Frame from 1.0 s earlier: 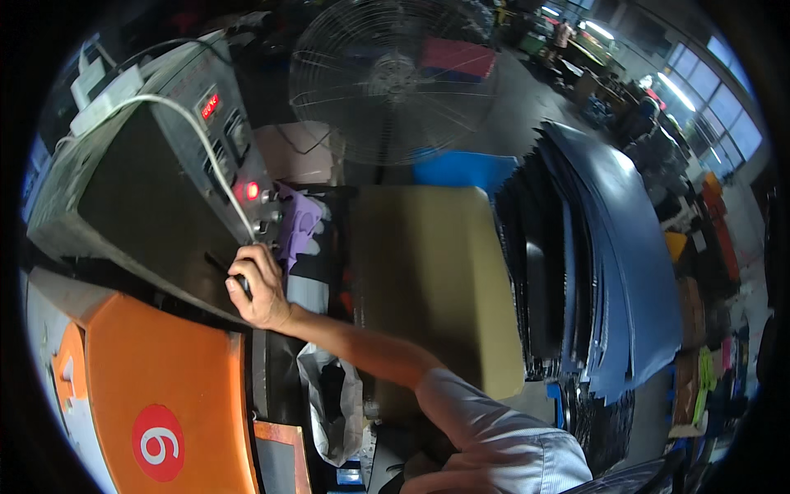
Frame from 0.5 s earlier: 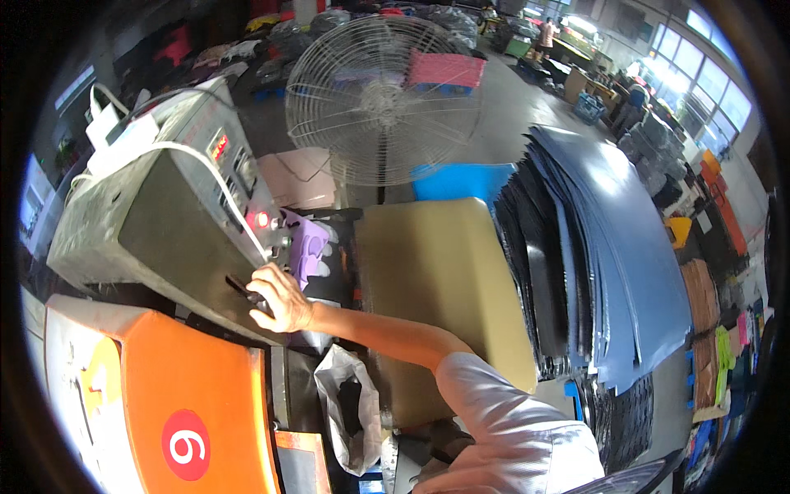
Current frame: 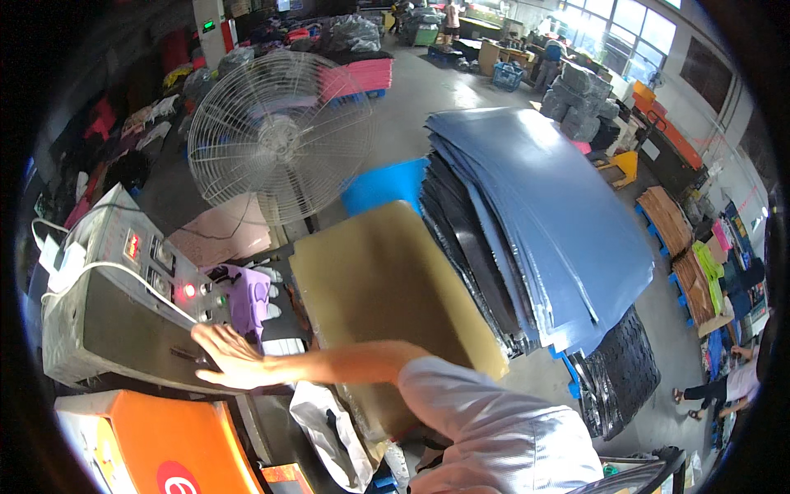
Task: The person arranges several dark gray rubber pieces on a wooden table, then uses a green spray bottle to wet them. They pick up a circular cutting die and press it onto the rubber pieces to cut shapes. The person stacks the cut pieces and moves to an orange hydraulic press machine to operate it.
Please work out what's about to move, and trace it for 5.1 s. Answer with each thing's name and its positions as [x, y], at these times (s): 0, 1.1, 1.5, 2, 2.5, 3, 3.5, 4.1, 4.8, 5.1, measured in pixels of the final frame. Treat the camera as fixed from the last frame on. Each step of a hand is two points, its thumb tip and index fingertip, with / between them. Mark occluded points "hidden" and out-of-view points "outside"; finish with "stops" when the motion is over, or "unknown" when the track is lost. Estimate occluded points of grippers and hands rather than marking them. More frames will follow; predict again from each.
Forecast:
reddish wooden sliding tray: [286, 480] outside outside outside outside outside outside outside stops
right hand: [203, 371]/[198, 333] [218, 343]/[229, 346] [216, 345]/[220, 329] [216, 365]/[205, 332] [205, 347]/[204, 346] [207, 386]/[204, 376] [200, 351]/[202, 346] [205, 342]/[207, 331] [211, 291]/[223, 294] [204, 280]/[206, 272]

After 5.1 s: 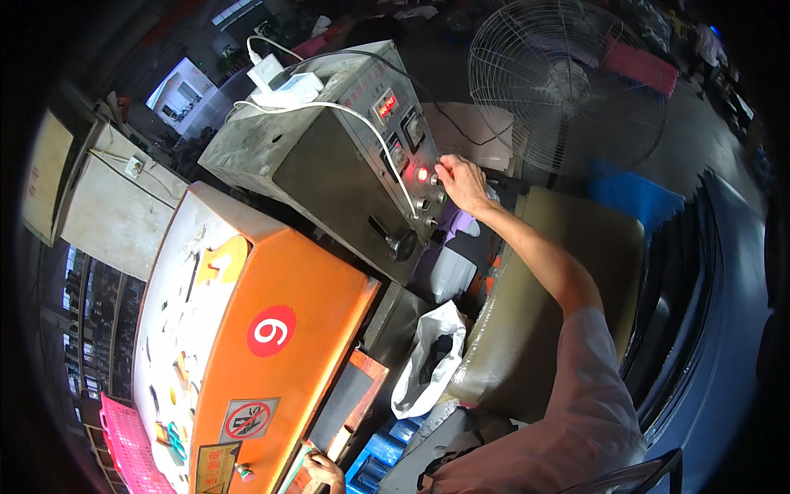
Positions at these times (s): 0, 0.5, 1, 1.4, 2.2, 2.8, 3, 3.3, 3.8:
reddish wooden sliding tray: [321, 438] [316, 440] [320, 442] [315, 448] [341, 467] outside stops
dark gray rubber piece: hidden hidden hidden hidden [278, 480] [300, 487] [319, 475] hidden hidden
left hand: [311, 453]/[316, 454] [312, 455]/[316, 455] [312, 453]/[316, 453] [306, 457]/[308, 457] outside outside outside outside outside
right hand: [437, 169]/[443, 163] [407, 145]/[412, 115] [396, 137]/[394, 112] [434, 226]/[432, 212] [383, 486]/[386, 481] outside/[298, 484] [317, 484]/[312, 469] [372, 408]/[384, 390] outside/[310, 488]

